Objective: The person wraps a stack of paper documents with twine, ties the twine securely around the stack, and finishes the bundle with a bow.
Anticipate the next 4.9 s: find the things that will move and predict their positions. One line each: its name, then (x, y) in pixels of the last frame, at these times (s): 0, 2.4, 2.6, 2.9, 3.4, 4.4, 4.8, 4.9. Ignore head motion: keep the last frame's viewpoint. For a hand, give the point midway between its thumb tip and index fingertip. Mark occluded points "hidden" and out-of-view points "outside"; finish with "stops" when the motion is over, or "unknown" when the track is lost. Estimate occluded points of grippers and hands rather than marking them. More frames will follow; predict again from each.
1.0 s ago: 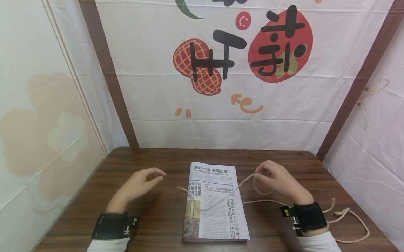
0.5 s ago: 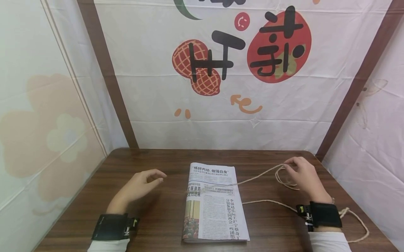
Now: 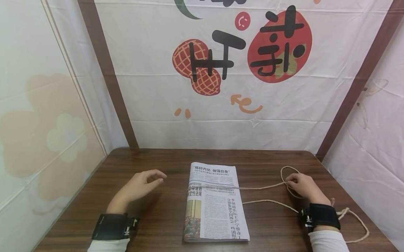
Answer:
beige twine: (262, 188) hidden (279, 197) (279, 190) (276, 189) (254, 189) (245, 191) (245, 191)
left hand: (156, 178) (156, 180) (157, 181) (157, 181) (159, 182) (174, 185) (180, 186) (180, 187)

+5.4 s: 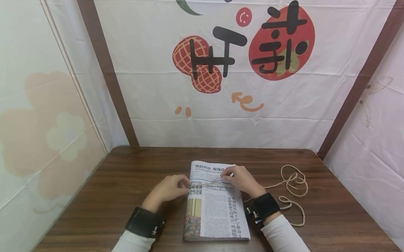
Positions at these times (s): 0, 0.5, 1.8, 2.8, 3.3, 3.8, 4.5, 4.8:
beige twine: (224, 185) (220, 186) (232, 192) (241, 188) (238, 180) (223, 180) stops
left hand: (182, 188) (183, 186) (195, 193) (183, 188) (127, 158) unknown
right hand: (213, 177) (209, 181) (223, 174) (261, 188) (265, 177) (269, 176) (258, 178) (242, 183)

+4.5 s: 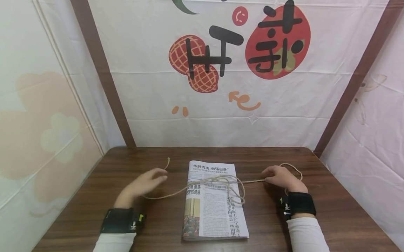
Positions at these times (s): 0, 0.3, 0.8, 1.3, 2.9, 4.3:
beige twine: (220, 181) (219, 181) (217, 183) (212, 183) (213, 184) (214, 186)
left hand: (158, 173) (176, 186) (168, 183) (119, 160) unknown
right hand: (255, 177) (239, 182) (238, 184) (238, 183) stops

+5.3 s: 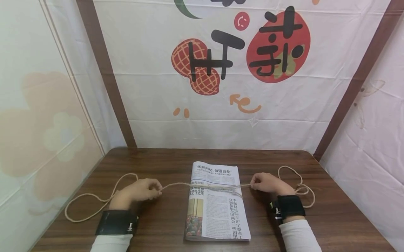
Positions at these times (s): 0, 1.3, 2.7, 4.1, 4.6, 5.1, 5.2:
left hand: (154, 192) (169, 187) (133, 182) (176, 197) (188, 214) (198, 232) (198, 234)
right hand: (243, 186) (238, 187) (239, 187) (239, 183) (226, 167) (213, 164) (212, 165)

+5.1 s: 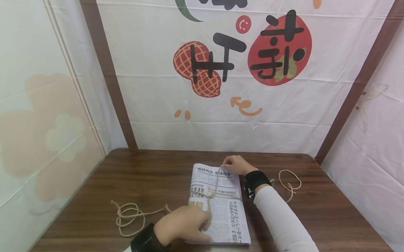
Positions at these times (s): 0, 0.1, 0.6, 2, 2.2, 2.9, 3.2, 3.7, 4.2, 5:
folded newspaper stack: (217, 203) (217, 203) (217, 204) (212, 190) (212, 190) (212, 190) (213, 190) (214, 188) (214, 188) (213, 185)
beige twine: (213, 195) (213, 195) (214, 194) (212, 182) (212, 182) (211, 184) (211, 183) (213, 184) (213, 185) (212, 181)
left hand: (198, 235) (198, 237) (189, 233) (177, 184) (174, 183) (168, 180) (168, 182) (170, 178) stops
right hand: (213, 167) (213, 168) (223, 170) (239, 182) (239, 183) (235, 180) (236, 179) (237, 178) (237, 185) (239, 177)

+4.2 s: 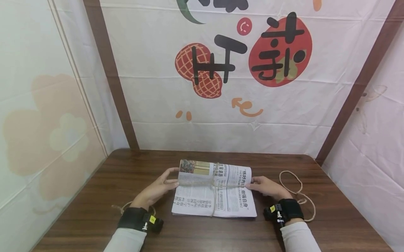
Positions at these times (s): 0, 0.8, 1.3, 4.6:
beige twine: (214, 185) (213, 181) (215, 177) (211, 191)
left hand: (171, 176) (169, 178) (169, 175) (98, 168)
right hand: (238, 185) (240, 178) (243, 172) (286, 184)

